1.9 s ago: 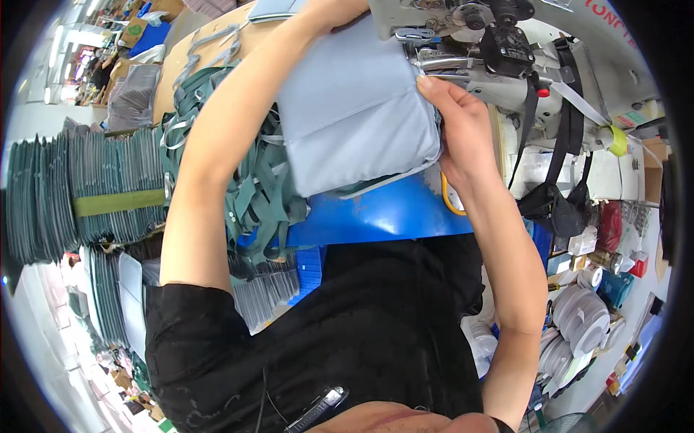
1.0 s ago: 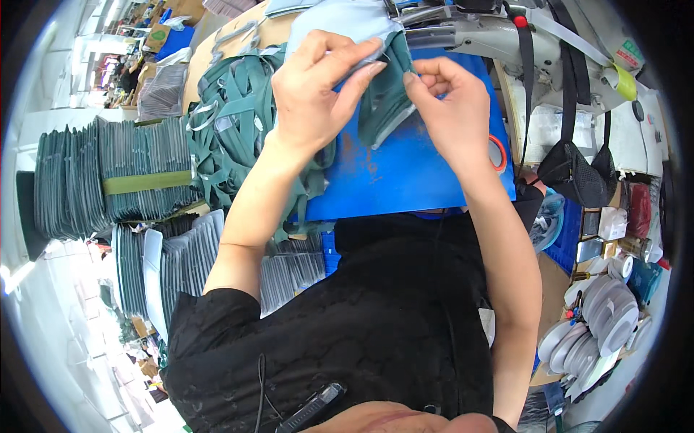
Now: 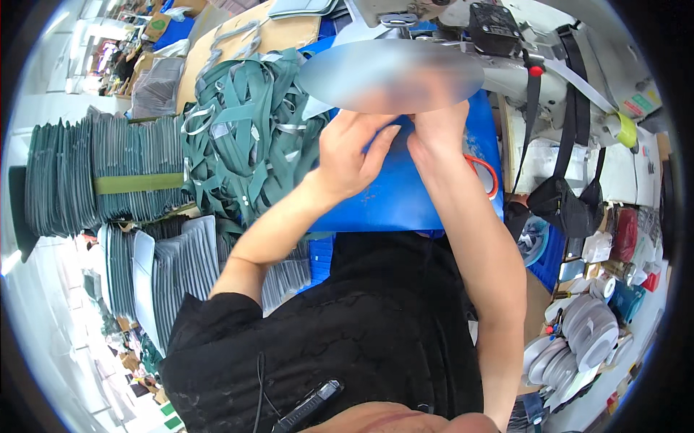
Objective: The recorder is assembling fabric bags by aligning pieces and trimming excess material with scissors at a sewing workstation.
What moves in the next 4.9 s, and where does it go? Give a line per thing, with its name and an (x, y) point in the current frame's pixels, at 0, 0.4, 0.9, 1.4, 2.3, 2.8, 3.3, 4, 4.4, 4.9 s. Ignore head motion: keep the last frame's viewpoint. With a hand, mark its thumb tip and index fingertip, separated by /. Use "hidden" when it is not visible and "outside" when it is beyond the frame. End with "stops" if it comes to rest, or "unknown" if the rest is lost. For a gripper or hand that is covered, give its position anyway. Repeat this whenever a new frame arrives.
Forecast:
light blue and green fabric bag: (363, 63) (338, 55) (356, 67) (375, 52) (370, 93) (378, 96) (314, 94) (352, 100) (337, 77) (358, 74)
left hand: (399, 131)/(406, 110) (351, 52)/(362, 60) (368, 119)/(366, 114) (389, 131)/(400, 123) (332, 63)/(357, 36) (342, 65)/(365, 49) (396, 116)/(406, 90) (403, 148)/(412, 142) (405, 107)/(412, 99) (392, 129)/(374, 81)
right hand: (409, 64)/(406, 63) (409, 63)/(409, 64) (411, 64)/(408, 67) (404, 76)/(409, 70) (405, 75)/(408, 64) (414, 75)/(412, 67) (417, 102)/(420, 82) (425, 136)/(423, 119) (413, 100)/(409, 88) (403, 61)/(406, 60)

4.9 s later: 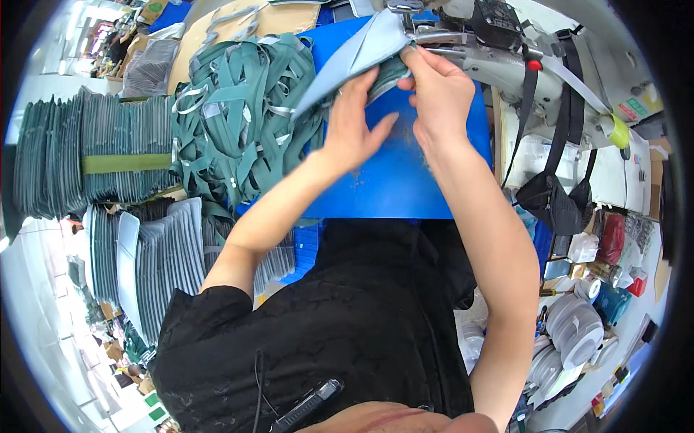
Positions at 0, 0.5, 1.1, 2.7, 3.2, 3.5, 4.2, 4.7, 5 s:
light blue and green fabric bag: (358, 60) (300, 83) (326, 101) (367, 128) (339, 77) (331, 43) (354, 71) (351, 76) (340, 93)
left hand: (388, 116)/(374, 67) (385, 116)/(396, 111) (322, 51)/(387, 45) (412, 202)/(426, 186) (402, 140)/(419, 125) (396, 96)/(417, 82) (336, 62)/(390, 42) (337, 54)/(368, 43) (350, 64)/(349, 48)
right hand: (405, 49)/(407, 50) (399, 70)/(402, 59) (398, 73)/(394, 56) (433, 181)/(430, 160) (420, 124)/(413, 108) (414, 84)/(407, 72) (398, 59)/(408, 51) (412, 74)/(413, 58) (411, 62)/(411, 57)

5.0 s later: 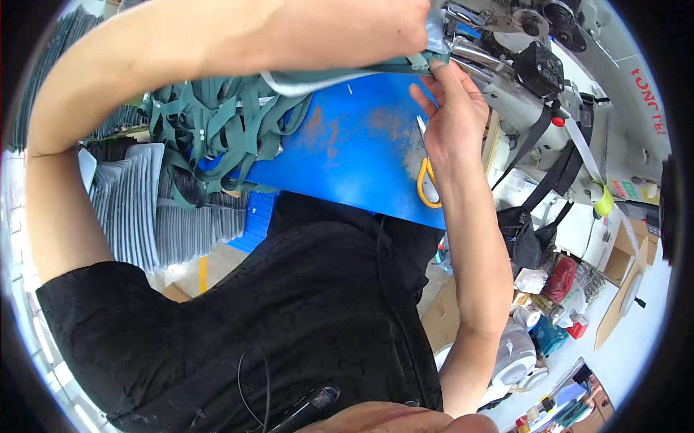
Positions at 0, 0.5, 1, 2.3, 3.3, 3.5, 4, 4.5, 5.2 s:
light blue and green fabric bag: (352, 71) (322, 52) (375, 62) (380, 40) (294, 59) (291, 68) (300, 31) (339, 88) (366, 109)
left hand: (383, 47)/(387, 30) (419, 99)/(427, 83) (400, 118)/(436, 85) (381, 45)/(432, 30) (392, 44)/(386, 33) (398, 51)/(389, 37) (422, 66)/(435, 48) (438, 82)/(443, 64) (324, 69)/(314, 46)
right hand: (434, 64)/(434, 58) (441, 74)/(440, 63) (428, 139)/(435, 119) (431, 60)/(436, 57) (431, 58)/(434, 59) (430, 64)/(432, 58) (434, 61)/(432, 58) (449, 71)/(440, 60) (433, 98)/(424, 81)

